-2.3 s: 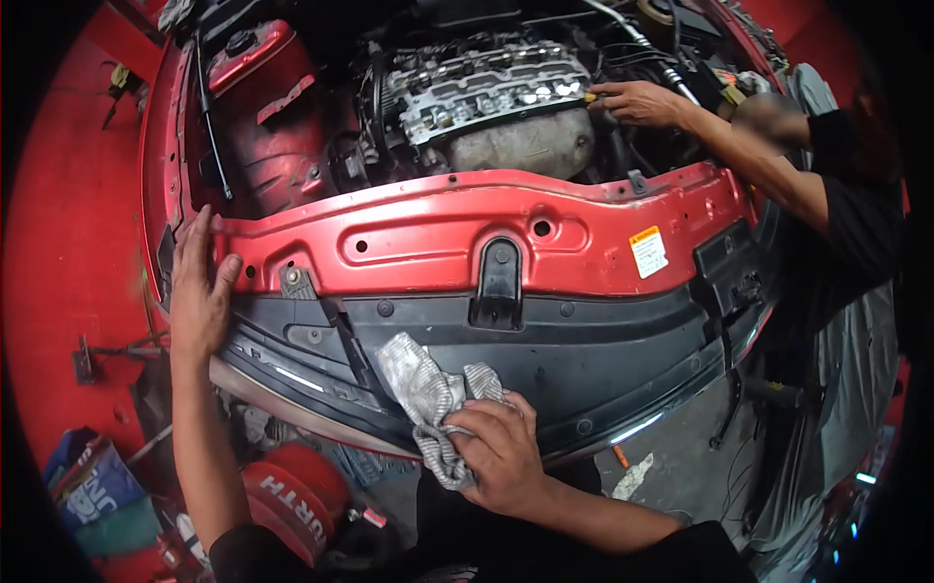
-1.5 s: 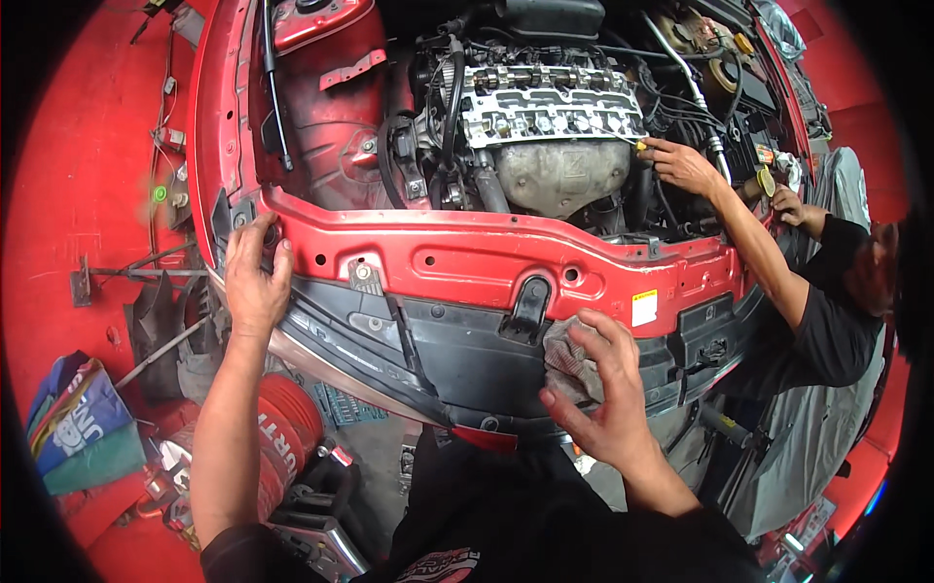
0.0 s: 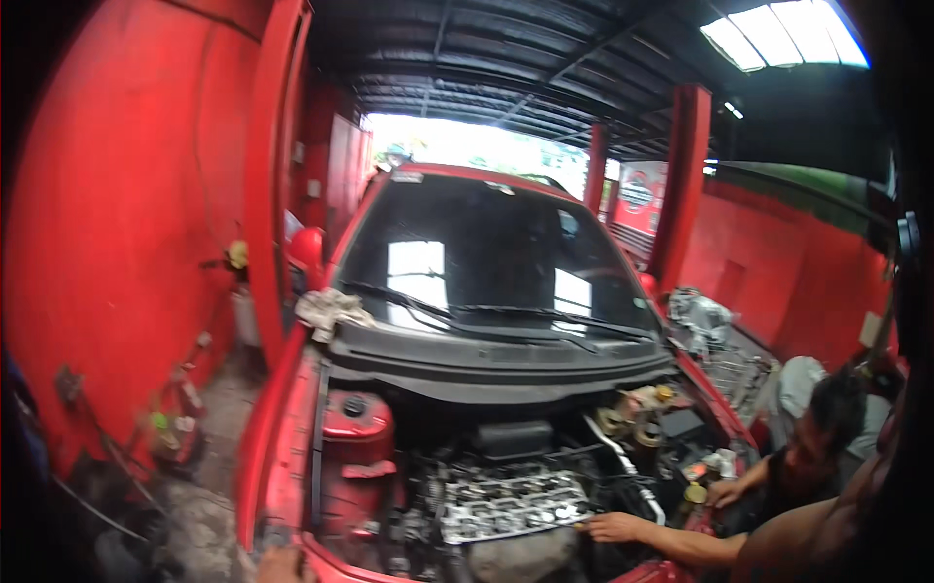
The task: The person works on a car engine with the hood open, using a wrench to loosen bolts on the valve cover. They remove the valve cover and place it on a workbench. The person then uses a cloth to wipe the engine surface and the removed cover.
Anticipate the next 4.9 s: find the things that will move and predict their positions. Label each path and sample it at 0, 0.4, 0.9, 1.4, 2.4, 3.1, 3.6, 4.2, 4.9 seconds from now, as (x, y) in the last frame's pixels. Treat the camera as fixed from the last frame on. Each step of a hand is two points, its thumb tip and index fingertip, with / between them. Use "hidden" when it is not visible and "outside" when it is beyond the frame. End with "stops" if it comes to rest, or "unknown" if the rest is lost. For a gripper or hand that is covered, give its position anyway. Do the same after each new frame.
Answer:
left hand: (307, 565)/(297, 542) (319, 568)/(312, 554) (314, 567)/(308, 547) (311, 566)/(305, 545) (305, 569)/(301, 547) (297, 570)/(295, 546) (295, 568)/(294, 544) (301, 564)/(293, 540) (301, 558)/(293, 535)
right hand: (608, 529)/(592, 530) (603, 536)/(594, 531) outside outside (563, 541)/(549, 528) (544, 541)/(529, 528) outside/(558, 578) outside outside

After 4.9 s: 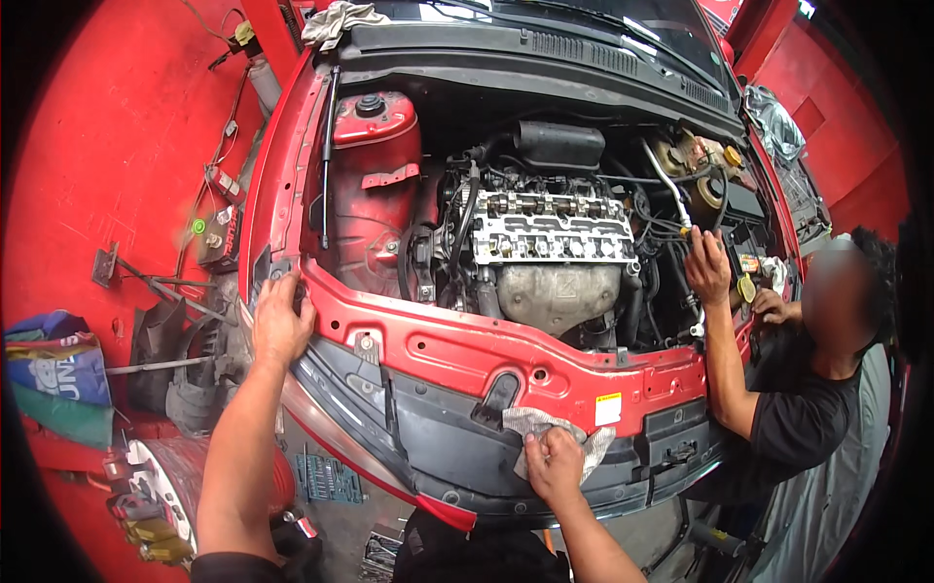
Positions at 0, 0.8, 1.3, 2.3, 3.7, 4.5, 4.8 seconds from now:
gray wiping cloth: (558, 442) (600, 470) (645, 517) (582, 487) (550, 272) (545, 259) (543, 252)
left hand: (303, 300)/(296, 274) (307, 296)/(299, 270) (560, 506)/(574, 480) (531, 482)/(532, 467) (555, 382)/(558, 344) (561, 387)/(564, 349) (558, 381)/(560, 342)
right hand: (527, 438)/(543, 452) (680, 470)/(682, 448) (702, 550)/(715, 523) (649, 439)/(613, 451) (527, 275)/(525, 266) (528, 268)/(525, 261) (529, 265)/(522, 255)

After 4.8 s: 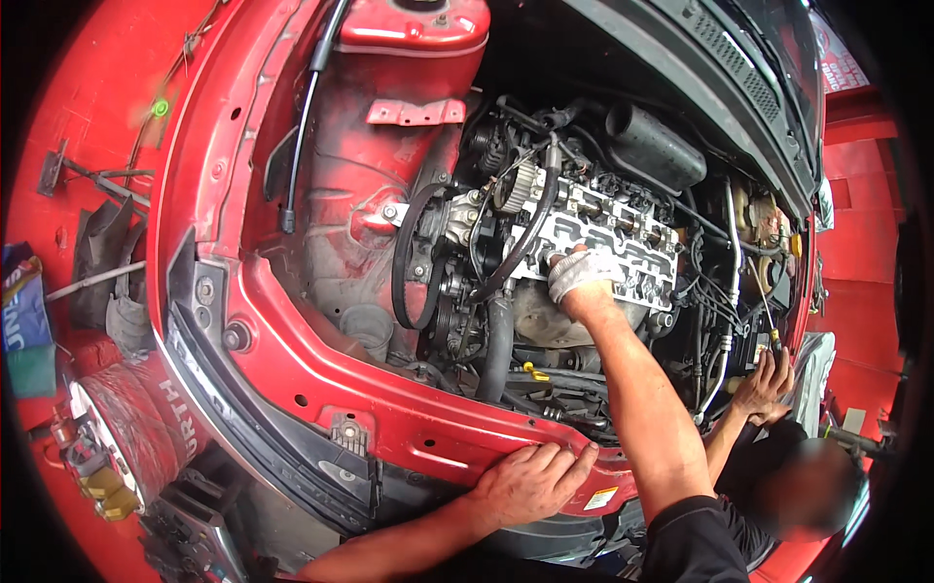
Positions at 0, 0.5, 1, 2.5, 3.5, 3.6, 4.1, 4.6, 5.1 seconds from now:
gray wiping cloth: (582, 271) (612, 554) (588, 540) (592, 518) stops
yellow and black handled screwdriver: (773, 332) (773, 332) (773, 332) (623, 332) (601, 322) (599, 322) (603, 322) (605, 311) (658, 294)
left hand: (570, 477)/(591, 444) (558, 457)/(575, 432) (543, 549)/(560, 528) (601, 305)/(600, 316) (577, 304)/(577, 302) (576, 304)/(576, 304) (577, 307)/(573, 310) (605, 312)/(592, 323) (548, 321)/(551, 278)
right hand: (562, 282)/(556, 263) (580, 519)/(583, 501) (621, 564)/(627, 534) (633, 355)/(640, 327) (608, 335)/(608, 322) (608, 334)/(609, 324) (613, 335)/(611, 326) (589, 356)/(600, 327) (515, 368)/(503, 315)

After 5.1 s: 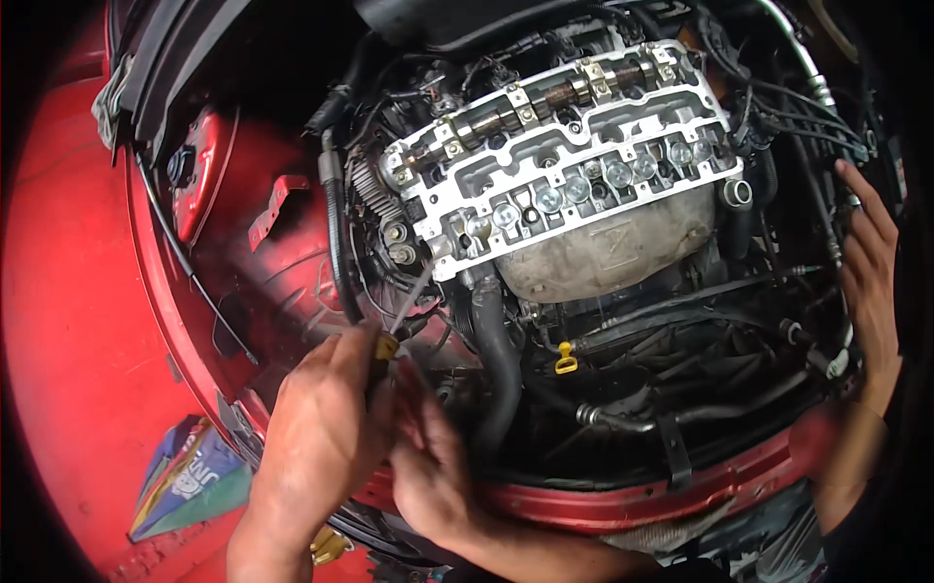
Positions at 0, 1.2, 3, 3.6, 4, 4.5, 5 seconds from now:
yellow and black handled screwdriver: (394, 329) (500, 265) (491, 259) (486, 256) (490, 254) (461, 273) (478, 263)
left hand: (379, 379)/(373, 320) (456, 359)/(450, 280) (441, 344)/(454, 272) (440, 337)/(457, 260) (449, 330)/(465, 259) (437, 349)/(448, 271) (447, 343)/(456, 263)
right hand: (374, 435)/(394, 362) (571, 433)/(599, 408) (518, 444)/(481, 343) (504, 457)/(480, 348) (515, 453)/(474, 349) (415, 439)/(386, 369) (478, 457)/(454, 357)

